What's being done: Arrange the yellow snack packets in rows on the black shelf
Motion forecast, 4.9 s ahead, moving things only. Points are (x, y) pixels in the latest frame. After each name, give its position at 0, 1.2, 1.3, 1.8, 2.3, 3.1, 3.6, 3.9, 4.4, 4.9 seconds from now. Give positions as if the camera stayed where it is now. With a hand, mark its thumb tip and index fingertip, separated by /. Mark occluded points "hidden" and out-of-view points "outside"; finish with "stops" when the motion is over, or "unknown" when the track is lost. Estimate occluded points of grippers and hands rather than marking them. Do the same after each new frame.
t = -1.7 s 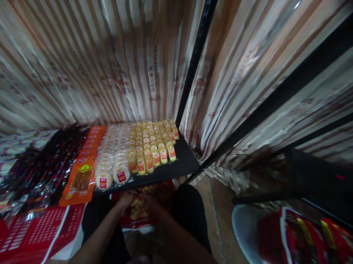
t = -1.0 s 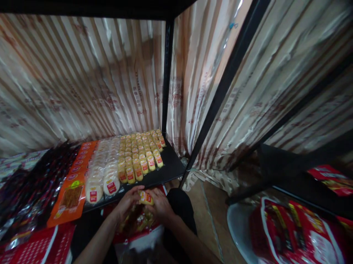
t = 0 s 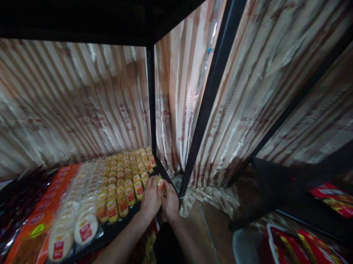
yellow snack packet: (162, 186) (152, 170) (152, 171) (151, 170) stops
yellow snack packet: hidden hidden hidden hidden hidden hidden hidden hidden (115, 263) (137, 238)
left hand: (157, 189)/(158, 177) (147, 170)/(149, 167) (147, 170)/(149, 167) (146, 172)/(150, 168) (153, 196)/(159, 187) (112, 253)/(118, 244) unknown
right hand: (162, 191)/(162, 180) (152, 171)/(154, 166) (151, 171)/(153, 166) (152, 171)/(154, 167) (157, 190)/(155, 184) (120, 247)/(114, 246) unknown

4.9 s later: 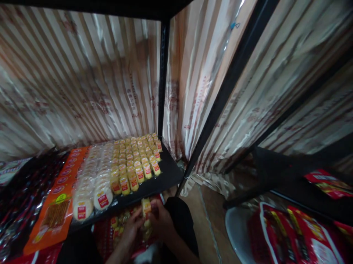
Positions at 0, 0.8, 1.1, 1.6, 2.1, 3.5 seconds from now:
yellow snack packet: (146, 208) (167, 164) (161, 160) stops
left hand: (146, 217)/(147, 208) (167, 175)/(164, 165) (163, 178)/(163, 168) (160, 179)/(162, 168) (159, 179)/(160, 169) (120, 219)/(123, 214)
right hand: (151, 214)/(149, 209) (171, 167)/(170, 156) (165, 162)/(163, 151) (163, 160)/(162, 154) (161, 161)/(159, 156) unknown

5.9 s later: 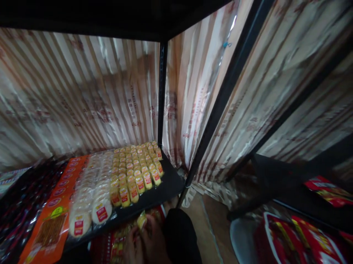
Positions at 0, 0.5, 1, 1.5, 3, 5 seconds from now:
yellow snack packet: (142, 221) (162, 196) (168, 166) (164, 155) (158, 156) (160, 157)
left hand: (138, 235)/(140, 228) (157, 203)/(157, 199) (164, 172)/(165, 167) (156, 153)/(161, 150) (156, 154)/(162, 152) unknown
right hand: (145, 229)/(144, 218) (164, 203)/(163, 191) (169, 170)/(171, 162) (165, 158)/(167, 151) (161, 157)/(160, 152) (121, 247)/(117, 251)

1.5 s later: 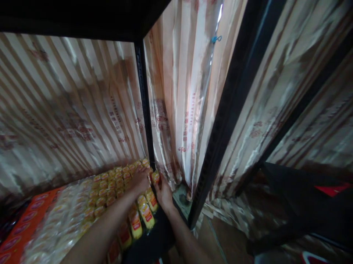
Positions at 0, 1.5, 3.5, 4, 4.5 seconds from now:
right hand: (157, 182)/(159, 172) (152, 181)/(151, 173) outside unknown

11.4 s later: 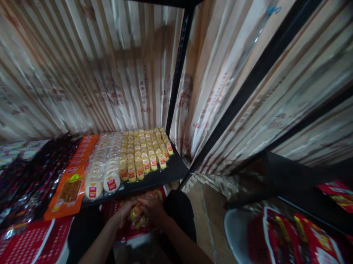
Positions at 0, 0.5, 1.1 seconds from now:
yellow snack packet: (136, 210) (150, 198) (175, 165)
left hand: (141, 200)/(142, 204) (153, 188)/(156, 195) (169, 167)/(172, 166)
right hand: (142, 208)/(135, 200) (153, 203)/(150, 190) (175, 170)/(177, 164)

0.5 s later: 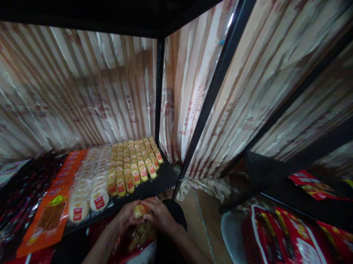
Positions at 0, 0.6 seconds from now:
yellow snack packet: (140, 211) (164, 173)
left hand: (142, 200)/(145, 207) (157, 175)/(160, 175)
right hand: (143, 217)/(139, 203) (164, 178)/(166, 171)

